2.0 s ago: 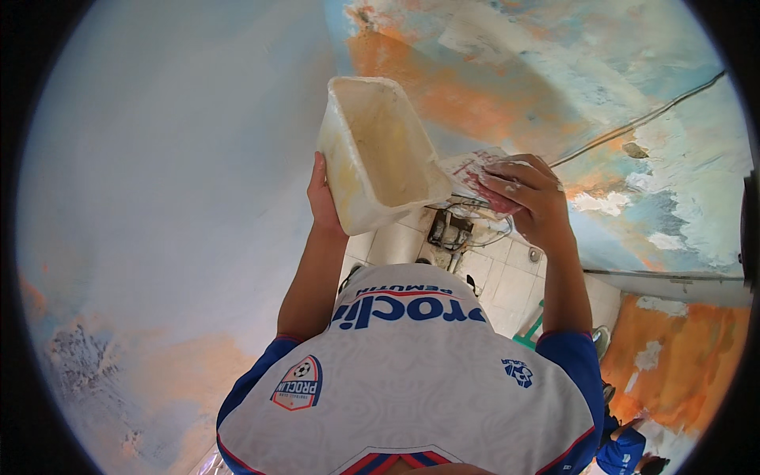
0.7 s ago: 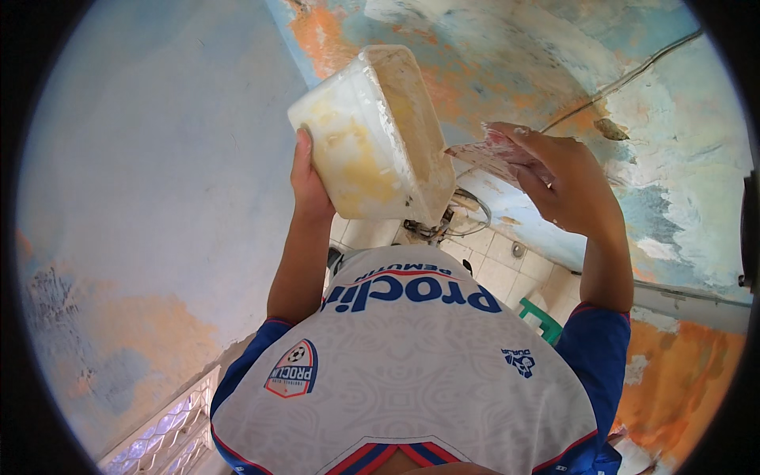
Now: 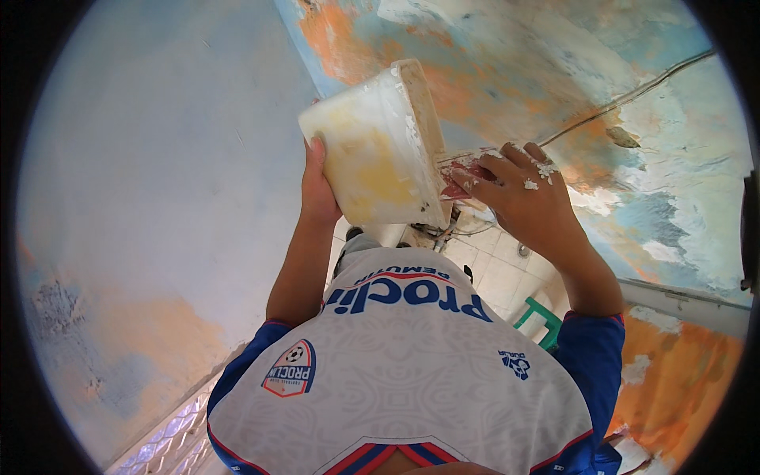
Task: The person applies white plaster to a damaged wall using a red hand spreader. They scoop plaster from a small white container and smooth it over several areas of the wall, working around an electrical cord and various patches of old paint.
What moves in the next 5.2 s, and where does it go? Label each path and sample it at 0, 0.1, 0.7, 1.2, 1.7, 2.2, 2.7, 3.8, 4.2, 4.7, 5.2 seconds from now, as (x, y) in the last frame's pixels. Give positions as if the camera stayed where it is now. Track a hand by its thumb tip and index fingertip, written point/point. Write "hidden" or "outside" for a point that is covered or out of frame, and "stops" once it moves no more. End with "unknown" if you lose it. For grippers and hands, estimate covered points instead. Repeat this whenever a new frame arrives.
white plastic container: (378, 147) (371, 145) (299, 143) (269, 165) (271, 164) (276, 164) stops
red plaster spreader: (473, 172) (459, 164) (410, 60) (331, 12) (331, 11) (314, 14) outside outside outside outside outside
left hand: (313, 138)/(328, 114) (303, 133)/(330, 112) (246, 144)/(275, 128) (225, 171)/(249, 156) (229, 169)/(253, 156) (235, 165)/(259, 153) (234, 169)/(259, 157) (241, 165)/(266, 154) stops
right hand: (485, 190)/(466, 176) (476, 181)/(456, 165) (411, 77)/(417, 63) (332, 18)/(347, 10) (332, 16)/(349, 11) (313, 19)/(326, 19) outside outside (319, 3)/(324, 2) outside outside

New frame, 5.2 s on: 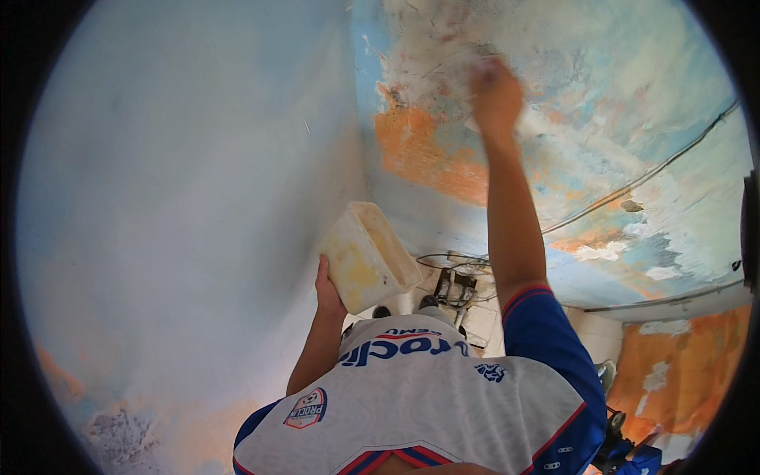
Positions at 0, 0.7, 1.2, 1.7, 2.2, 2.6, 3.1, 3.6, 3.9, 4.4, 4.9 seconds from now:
white plastic container: (367, 258) (361, 256) (366, 259) (369, 256) (362, 255) (367, 255) (359, 261) (362, 262) (356, 262) (354, 267) (352, 271)
red plaster spreader: (481, 74) (441, 37) (431, 32) outside outside (414, 137) (410, 152) (405, 159) (423, 51) (416, 47) (459, 49)
left hand: (323, 255)/(347, 244) (319, 256)/(341, 243) (321, 260)/(342, 246) (323, 258)/(344, 244) (322, 256)/(344, 242) (323, 257)/(345, 244) (319, 263)/(339, 250) (320, 261)/(341, 249) (314, 265)/(334, 252) (314, 270)/(334, 256) (312, 271)/(333, 255)
right hand: (473, 71)/(482, 68) (452, 61)/(433, 44) (446, 54)/(420, 37) (454, 20)/(441, 1) (481, 6)/outside (420, 138)/(413, 123) (409, 157)/(406, 145) (396, 156)/(399, 140) (417, 83)/(417, 61) (406, 82)/(416, 59) (451, 88)/(450, 62)

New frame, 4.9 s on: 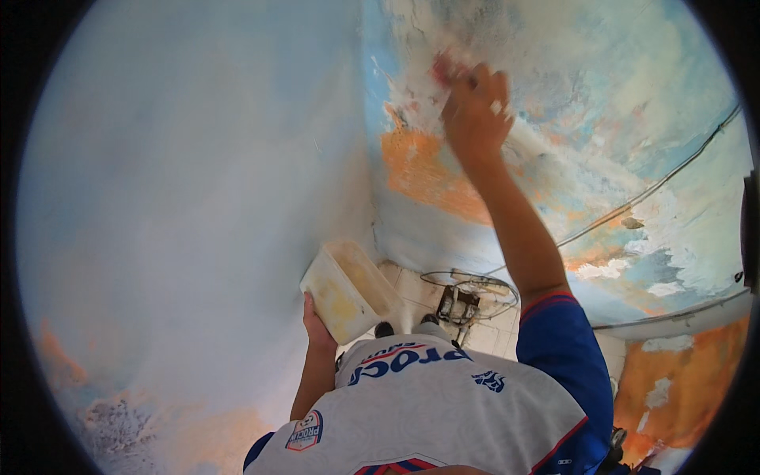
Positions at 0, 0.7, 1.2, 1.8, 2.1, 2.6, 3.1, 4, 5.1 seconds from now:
white plastic container: (348, 292) (355, 282) (357, 283) (357, 280) (357, 278) (354, 277) (357, 277) (357, 277) (482, 282)
red plaster spreader: (454, 69) (438, 126) (457, 95) (463, 109) (422, 170) (404, 181) (401, 190) (426, 119) (576, 297)
left hand: (308, 292)/(329, 276) (314, 282)/(335, 269) (316, 282)/(337, 270) (314, 278)/(335, 266) (315, 277)/(336, 264) (312, 279)/(332, 266) (312, 279)/(332, 265) (315, 277)/(334, 265) (442, 255)/(466, 255)
right hand: (445, 110)/(444, 83) (433, 142)/(433, 119) (456, 126)/(453, 103) (464, 139)/(463, 113) (434, 184)/(425, 171) (408, 188)/(404, 178) (404, 193)/(398, 180) (427, 139)/(421, 120) (591, 308)/(592, 293)

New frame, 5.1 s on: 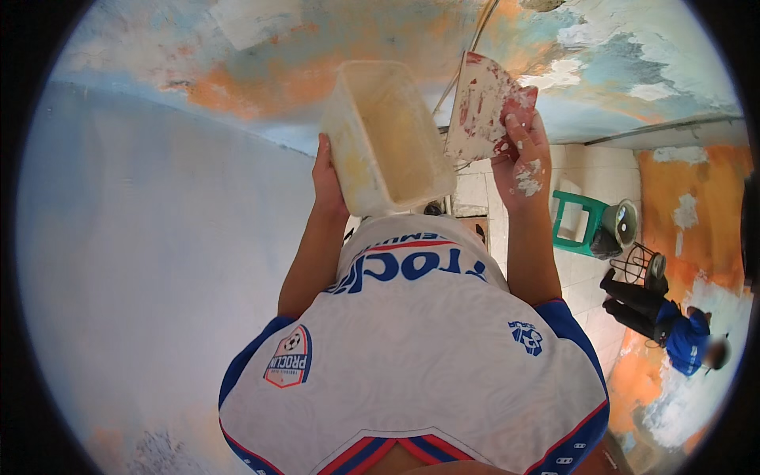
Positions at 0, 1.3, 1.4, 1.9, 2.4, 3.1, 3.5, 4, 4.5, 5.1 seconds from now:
white plastic container: (385, 139) (342, 186) (332, 203) (308, 219) (288, 227) (275, 239) (300, 237) (331, 236) (380, 219) (436, 192)
red plaster spreader: (488, 110) (425, 181) (417, 212) (383, 259) (379, 264) (407, 269) (394, 258) (392, 198) (481, 143) (568, 112)
left hand: (323, 137)/(354, 122) (282, 202)/(307, 172) (275, 218)/(298, 189) (257, 233)/(280, 203) (233, 253)/(249, 215) (214, 274)/(225, 231) (238, 256)/(259, 220) (268, 248)/(293, 217) (305, 235)/(330, 197) (362, 210)/(389, 171)
right hand: (513, 117)/(513, 99) (448, 171)/(438, 150) (432, 200)/(425, 173) (401, 256)/(397, 225) (389, 258)/(381, 236) (417, 257)/(410, 237) (406, 248)/(402, 221) (414, 194)/(413, 177) (507, 145)/(511, 132) (586, 135)/(585, 125)

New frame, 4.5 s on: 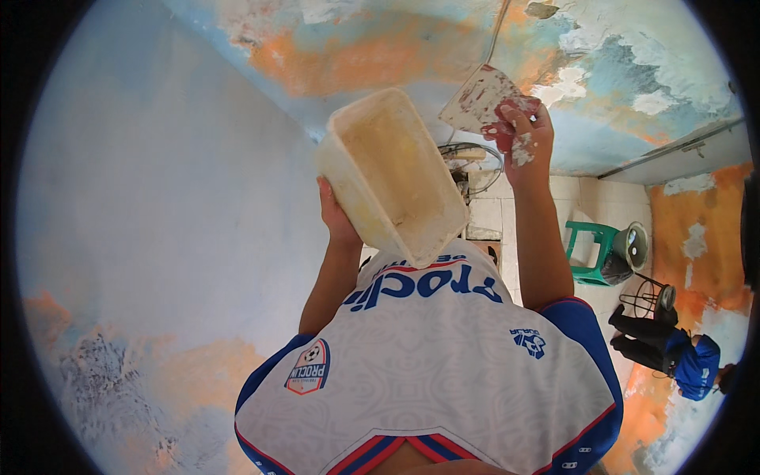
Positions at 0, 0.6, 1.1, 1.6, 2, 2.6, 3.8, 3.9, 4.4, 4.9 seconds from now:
white plastic container: (391, 176) (444, 155) (457, 147) (490, 132) (472, 99) (400, 81) (392, 98) (406, 100) (470, 110) (465, 106)
red plaster spreader: (484, 104) (559, 82) (568, 128) (600, 132) (578, 131) (447, 114) (502, 94) (510, 89) (554, 100) (549, 137)
left hand: (318, 178)/(347, 150) (376, 155)/(404, 131) (409, 141)/(453, 111) (423, 114)/(464, 94) (409, 93)/(441, 77) (350, 90)/(377, 71) (343, 89)/(370, 80) (355, 80)/(386, 78) (430, 67)/(446, 68) (417, 77)/(429, 68)
right hand: (507, 104)/(511, 98) (577, 101)/(577, 95) (578, 147)/(579, 141) (608, 157)/(615, 158) (603, 162)/(611, 156) (476, 145)/(475, 139) (523, 94)/(530, 78) (524, 82)/(529, 60) (562, 83)/(553, 64) (550, 119)/(539, 103)

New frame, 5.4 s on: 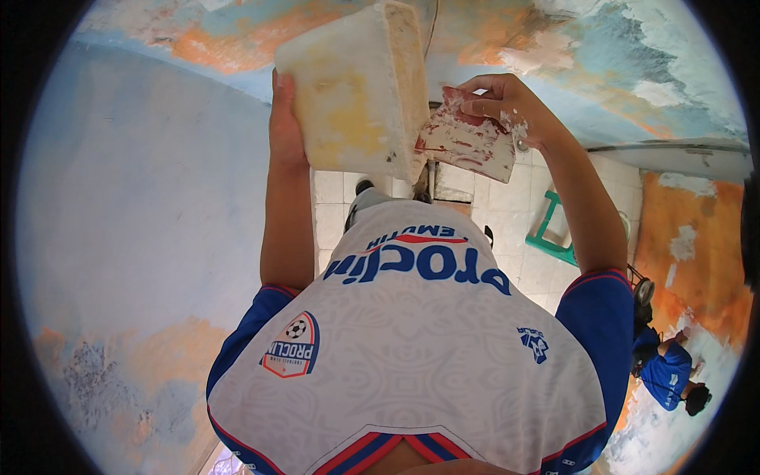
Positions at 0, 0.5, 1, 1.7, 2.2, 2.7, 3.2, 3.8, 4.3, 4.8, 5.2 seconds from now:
white plastic container: (354, 93) (372, 85) (364, 85) (361, 112) (338, 128) (271, 120) (236, 129) (251, 119) (255, 111) stops
red plaster spreader: (467, 135) (465, 141) (464, 140) (488, 122) (516, 81) outside hidden hidden hidden hidden hidden
left hand: (284, 76)/(309, 56) (314, 67)/(331, 54) (312, 71)/(322, 60) (313, 114)/(313, 104) (292, 132)/(305, 120) (232, 135)/(254, 114) (208, 149)/(226, 127) (218, 132)/(240, 112) (221, 122)/(244, 103) stops
right hand: (463, 108)/(456, 101) (459, 118)/(451, 116) (477, 118)/(467, 109) (503, 130)/(495, 107) (523, 88)/(528, 79) outside unknown

